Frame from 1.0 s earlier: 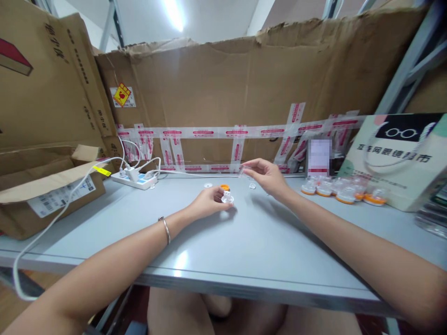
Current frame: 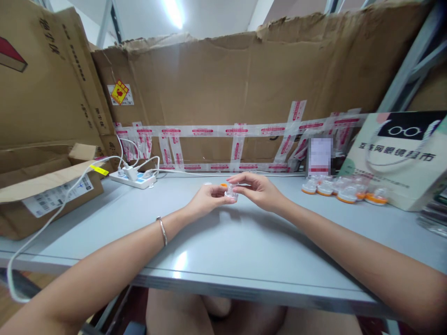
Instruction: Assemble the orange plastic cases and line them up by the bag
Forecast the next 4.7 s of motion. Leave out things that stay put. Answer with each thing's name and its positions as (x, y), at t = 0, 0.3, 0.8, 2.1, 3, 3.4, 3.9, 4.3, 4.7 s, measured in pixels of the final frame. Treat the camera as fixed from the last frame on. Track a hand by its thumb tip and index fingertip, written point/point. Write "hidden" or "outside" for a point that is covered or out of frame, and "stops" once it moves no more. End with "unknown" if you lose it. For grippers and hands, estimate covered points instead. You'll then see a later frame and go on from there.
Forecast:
clear plastic dome cover: (231, 189) (230, 188) (232, 185) (236, 186) (234, 182) (231, 185) (233, 187) (240, 191) (238, 189)
left hand: (236, 201)/(238, 195) (236, 199)/(236, 192) (237, 196)/(235, 192) (242, 196)/(240, 197) (239, 193)/(236, 191) (236, 195)/(232, 191) (238, 197)/(237, 192) (241, 200)/(243, 202) (243, 201)/(233, 195)
right hand: (233, 190)/(231, 186) (234, 190)/(235, 187) (236, 182)/(232, 180) (240, 184)/(243, 182) (238, 182)/(233, 173) (232, 186)/(233, 179) (234, 188)/(234, 190) (244, 193)/(232, 192) (236, 190)/(237, 188)

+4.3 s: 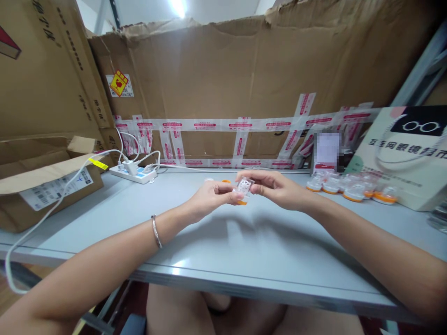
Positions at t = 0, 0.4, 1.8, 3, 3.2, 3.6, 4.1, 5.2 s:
orange case with white insert: (242, 196) (235, 192) (314, 185) hidden hidden (315, 184) stops
clear plastic dome cover: (244, 186) (241, 184) (314, 179) hidden hidden hidden hidden hidden
white round disc: (209, 180) (209, 180) (209, 180) (209, 180) (209, 180) (209, 183) (236, 202) (233, 207)
left hand: (246, 196)/(247, 199) (247, 197)/(236, 191) (184, 174)/(187, 173) (229, 205)/(229, 207) (231, 196)/(235, 189) (208, 185)/(208, 185) (231, 203)/(233, 207) (154, 200)/(151, 199)
right hand: (248, 188)/(235, 187) (240, 186)/(240, 183) (310, 182)/(311, 179) (277, 167)/(273, 170) (264, 173)/(261, 177) (254, 182)/(252, 186) (252, 182)/(251, 187) (237, 214)/(234, 204)

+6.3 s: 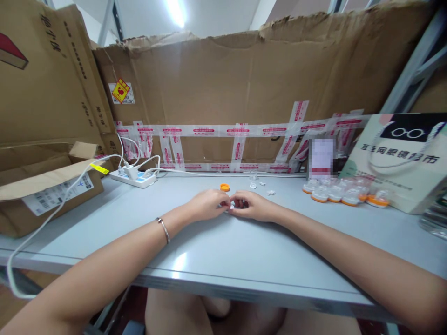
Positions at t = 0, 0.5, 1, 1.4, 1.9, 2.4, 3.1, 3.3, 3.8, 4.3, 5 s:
small white gear: (187, 206) (187, 206) (187, 206) (187, 206) (187, 206) (187, 206) (187, 206) (187, 205) (216, 207) hidden hidden
left hand: (227, 207)/(228, 210) (228, 204)/(229, 207) (227, 209)/(231, 212) (227, 206)/(230, 204) (225, 205)/(229, 206) (220, 207)/(229, 210) (186, 205)/(187, 203) (187, 207)/(189, 205) (212, 204)/(215, 205) (226, 206)/(229, 209) (231, 206)/(232, 210)

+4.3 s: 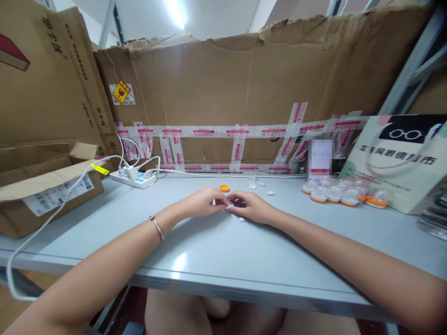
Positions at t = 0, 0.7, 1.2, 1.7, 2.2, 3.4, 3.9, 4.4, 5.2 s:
left hand: (226, 206)/(229, 210) (231, 207)/(232, 210) (228, 207)/(221, 209) (226, 212)/(221, 205) (225, 211)/(221, 210) (230, 200)/(225, 203) (220, 203)/(224, 204) (216, 211)/(225, 213) (216, 211)/(224, 215)
right hand: (228, 208)/(224, 204) (231, 207)/(227, 204) (227, 212)/(223, 207) (226, 214)/(222, 204) (225, 215)/(225, 203) (232, 201)/(223, 198) (233, 204)/(229, 206) (230, 208)/(228, 209) (231, 211)/(230, 213)

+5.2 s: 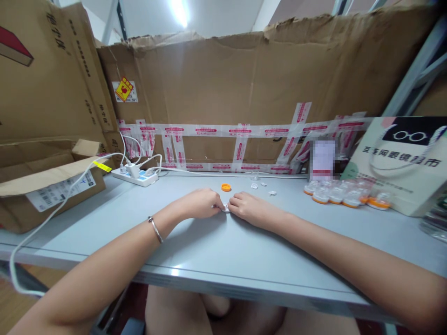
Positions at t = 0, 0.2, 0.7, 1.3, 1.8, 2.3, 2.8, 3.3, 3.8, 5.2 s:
orange round base: (226, 188) (226, 188) (226, 188) (226, 188) (226, 188) (227, 187) (230, 184) (228, 192) (229, 191) (233, 196)
white round disc: (226, 208) (227, 208) (228, 205) (230, 203) (231, 201) (240, 188) (240, 189) (237, 192) stops
left hand: (218, 210)/(226, 214) (224, 212)/(227, 212) (228, 210)/(230, 199) (227, 207)/(229, 200) (228, 206)/(229, 199) (229, 198)/(228, 184) (231, 188)/(233, 184) (234, 193)/(232, 187) (230, 199)/(233, 186) (233, 200)/(234, 199)
right hand: (233, 210)/(232, 212) (233, 209)/(230, 211) (231, 211)/(227, 205) (234, 210)/(229, 198) (233, 209)/(229, 196) (240, 194)/(240, 185) (240, 196)/(238, 186) (237, 202)/(231, 187) (235, 200)/(232, 187) (232, 204)/(233, 189)

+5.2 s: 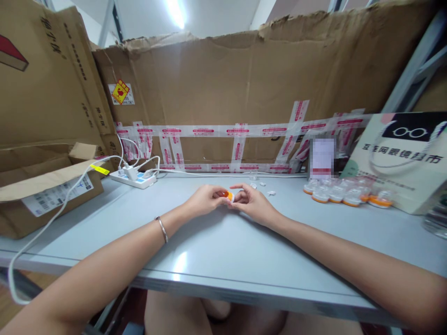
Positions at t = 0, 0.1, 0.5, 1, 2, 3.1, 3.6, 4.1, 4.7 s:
orange round base: (230, 197) (230, 197) (224, 201) (224, 199) (230, 209) stops
white round disc: (233, 197) (233, 198) (230, 199) (226, 205) (230, 214) stops
white plastic insert plate: (272, 193) (272, 193) (272, 193) (272, 193) (262, 195) (232, 193) stops
small white printed piece: (254, 186) (254, 186) (254, 186) (254, 186) (254, 186) (252, 190) (240, 189) (231, 192) (232, 191)
left hand: (230, 201)/(231, 200) (230, 202)/(231, 201) (231, 197)/(223, 204) (229, 206)/(227, 203) (235, 204)/(230, 196) (231, 192)/(229, 192) (228, 192)/(227, 192) (230, 194)/(227, 194) (231, 190)/(227, 191)
right hand: (229, 206)/(230, 191) (230, 206)/(230, 192) (226, 206)/(226, 197) (231, 208)/(229, 193) (253, 190)/(258, 191) (250, 188)/(245, 189) (239, 195)/(237, 187) (233, 195)/(230, 192) (233, 195)/(228, 191)

